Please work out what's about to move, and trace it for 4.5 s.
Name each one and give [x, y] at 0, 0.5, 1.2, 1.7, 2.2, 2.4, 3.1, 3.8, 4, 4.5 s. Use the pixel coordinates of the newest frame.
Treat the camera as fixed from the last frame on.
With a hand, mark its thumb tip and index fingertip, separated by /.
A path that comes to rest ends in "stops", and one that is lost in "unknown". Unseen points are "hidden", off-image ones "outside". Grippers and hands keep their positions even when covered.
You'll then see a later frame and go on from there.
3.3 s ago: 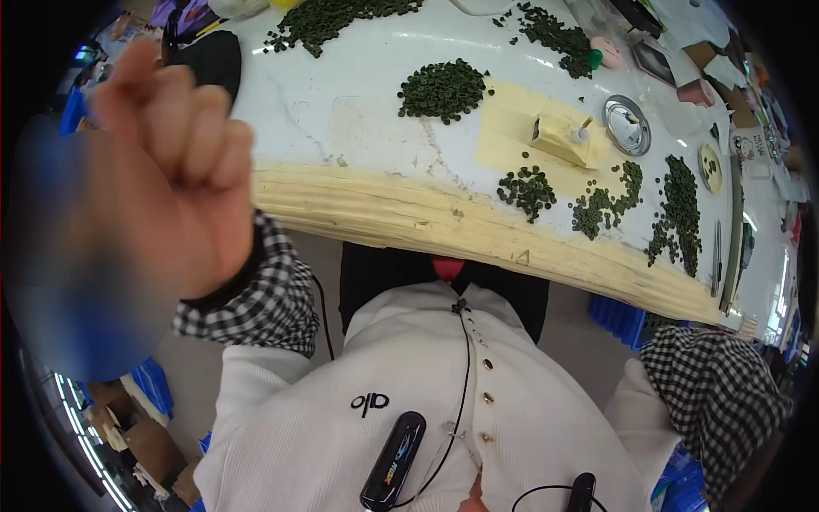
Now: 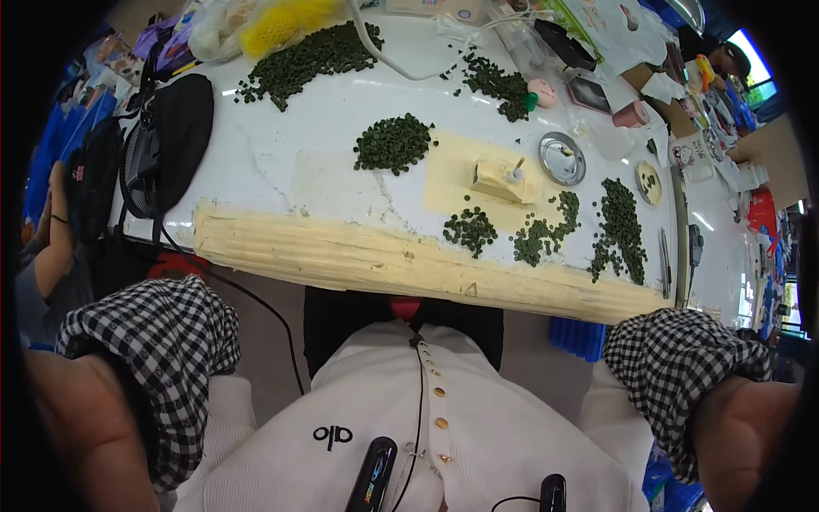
handful of small dark green pieces: hidden hidden [392, 238] [424, 242] [418, 247] [421, 252] [435, 254] [433, 257] [433, 258] [424, 247]

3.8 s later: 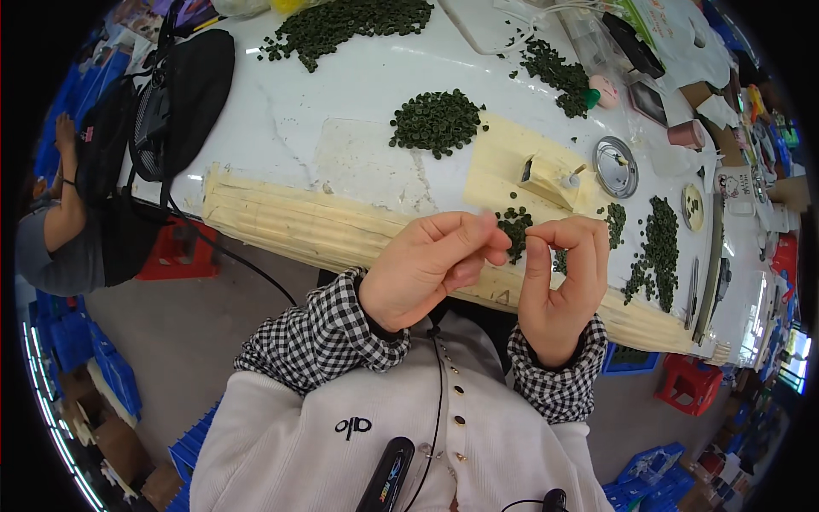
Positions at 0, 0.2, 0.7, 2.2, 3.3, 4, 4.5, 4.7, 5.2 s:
handful of small dark green pieces: [465, 250] [464, 251] [455, 237] hidden hidden hidden hidden hidden hidden
left hand: [471, 212]/[509, 237] [431, 177]/[518, 222] [445, 176]/[504, 204] [461, 223]/[476, 207] [492, 234]/[500, 224] [492, 242]/[500, 225] [493, 247]/[501, 232] [491, 249]/[499, 237] [493, 246]/[497, 230]
right hand: [532, 238]/[539, 235] [542, 237]/[546, 234] [555, 234]/[560, 233] [583, 237]/[590, 237] [516, 234]/[518, 231] stops

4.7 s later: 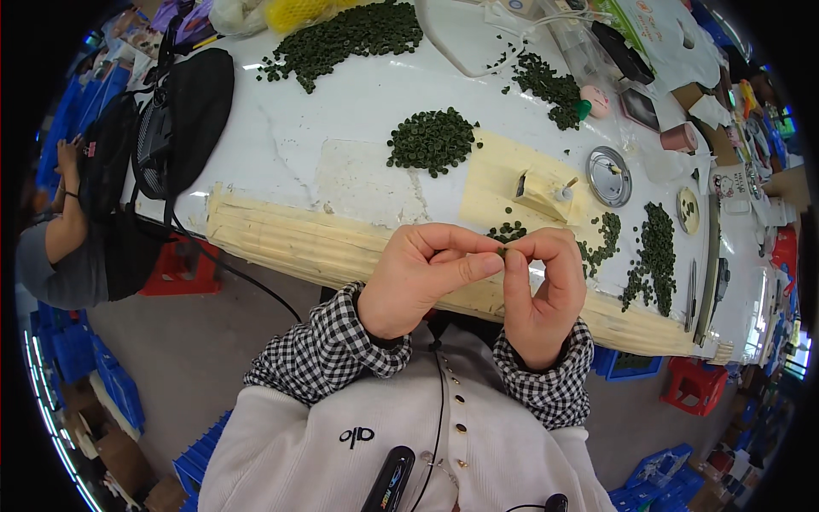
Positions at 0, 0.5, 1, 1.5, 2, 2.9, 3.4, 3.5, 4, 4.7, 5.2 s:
handful of small dark green pieces: hidden hidden hidden hidden hidden hidden [414, 223] [418, 231] [431, 240] [450, 254] [449, 255]
left hand: [487, 265]/[495, 252] [489, 261]/[492, 245] [474, 259]/[478, 238] [483, 275]/[485, 263] [483, 266]/[490, 262] [466, 249]/[465, 235] [411, 199]/[432, 179] [411, 205]/[436, 184] [442, 211]/[485, 221] [486, 259]/[499, 244] [492, 269]/[501, 250]
right hand: [509, 251]/[516, 248] [508, 254]/[513, 247] [506, 262]/[506, 242] [506, 272]/[511, 262] [504, 267]/[513, 257] [538, 253]/[540, 240] [571, 266]/[578, 261] [559, 266]/[567, 263] [555, 258]/[561, 254] [570, 268]/[572, 256] [538, 272]/[542, 261]

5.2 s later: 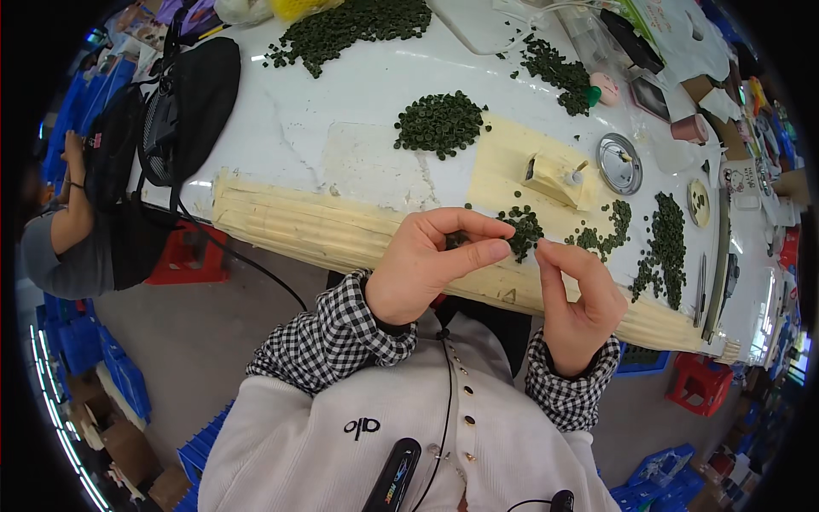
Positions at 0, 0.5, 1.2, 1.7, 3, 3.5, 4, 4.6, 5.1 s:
small dark green disc: hidden [508, 245] [506, 246] [508, 255] [508, 248] [478, 221] hidden hidden hidden
left hand: [499, 253]/[509, 234] [495, 254]/[505, 234] [492, 260]/[501, 240] [495, 262]/[503, 246] [490, 256]/[495, 251] [466, 228]/[466, 225] [419, 174]/[444, 164] [458, 193]/[485, 199] [484, 227]/[509, 226]
right hand: [547, 258]/[551, 246] [520, 259]/[528, 246] [513, 256]/[520, 241] [515, 266]/[523, 254] [516, 258]/[517, 243] [560, 241]/[565, 234] [585, 229]/[591, 233] [566, 247]/[568, 232] [527, 262]/[532, 247]

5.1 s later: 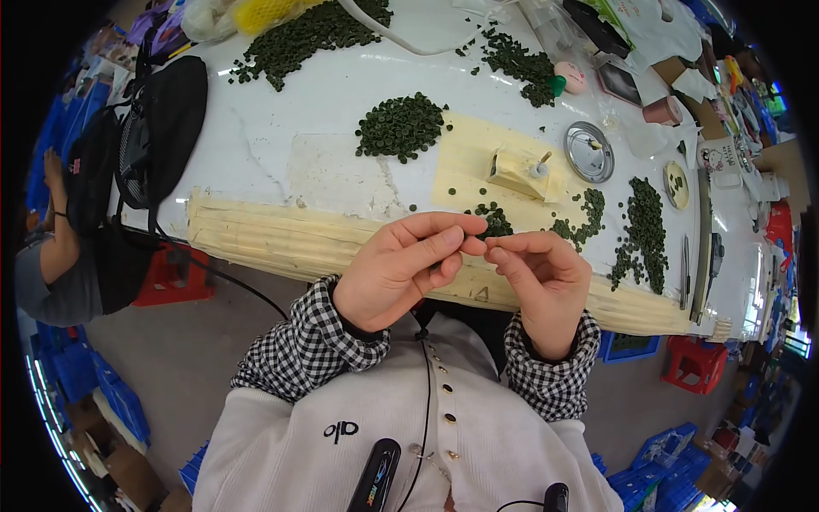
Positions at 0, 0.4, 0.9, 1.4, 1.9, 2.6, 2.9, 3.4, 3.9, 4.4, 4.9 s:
handful of small dark green pieces: hidden hidden [424, 246] [412, 240] [419, 242] [423, 249] [421, 256] [422, 262] [412, 249] [401, 237] [411, 236]
left hand: [449, 227]/[476, 224] [453, 236]/[475, 224] [461, 254]/[468, 239] [460, 250]/[463, 234] [458, 255]/[462, 242] [467, 251]/[474, 244] [465, 262]/[469, 253] [465, 267]/[469, 258] [436, 216]/[432, 210] [398, 195]/[425, 188] [429, 216]/[458, 204]
right hand: [497, 259]/[500, 244] [490, 258]/[495, 243] [484, 256]/[490, 241] [481, 264]/[480, 242] [487, 268]/[487, 246] [488, 257]/[490, 242] [486, 267]/[488, 248] [485, 271]/[485, 255] [561, 219]/[571, 223] [557, 220]/[565, 221] [541, 239]/[549, 238]

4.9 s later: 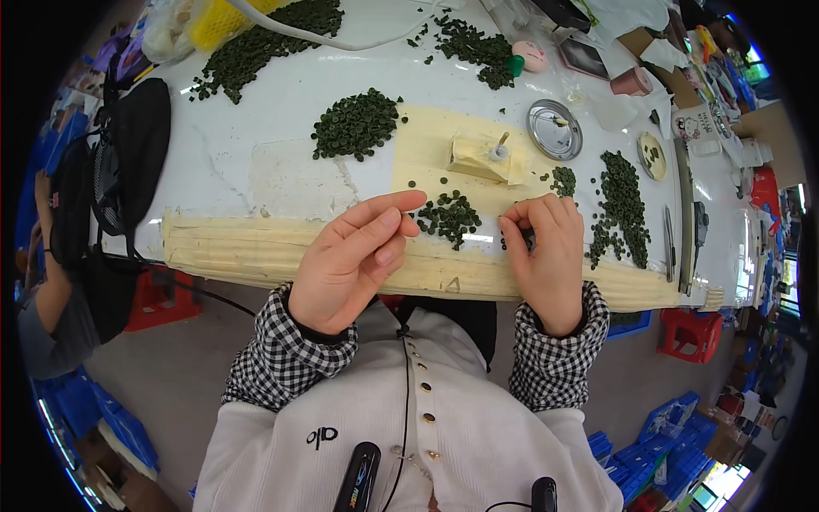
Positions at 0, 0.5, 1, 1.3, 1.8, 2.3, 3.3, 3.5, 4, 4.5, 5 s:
handful of small dark green pieces: [373, 234] [382, 232] [382, 235] [385, 238] [391, 239] [387, 232] [383, 233] [380, 234] [380, 232] [383, 235] [389, 237]
left hand: [388, 212]/[417, 197] [409, 231]/[422, 210] [419, 240]/[424, 224] [417, 240]/[432, 218] [424, 243]/[436, 227] [425, 230]/[436, 212] [422, 226]/[434, 211] [423, 228]/[433, 211] [421, 225]/[431, 208] [422, 229]/[432, 212] [429, 233]/[441, 217]
right hand: [511, 224]/[519, 222] [526, 226]/[530, 212] [526, 231]/[527, 216] [523, 230]/[524, 218] [485, 231]/[482, 209] [468, 232]/[473, 217] stops

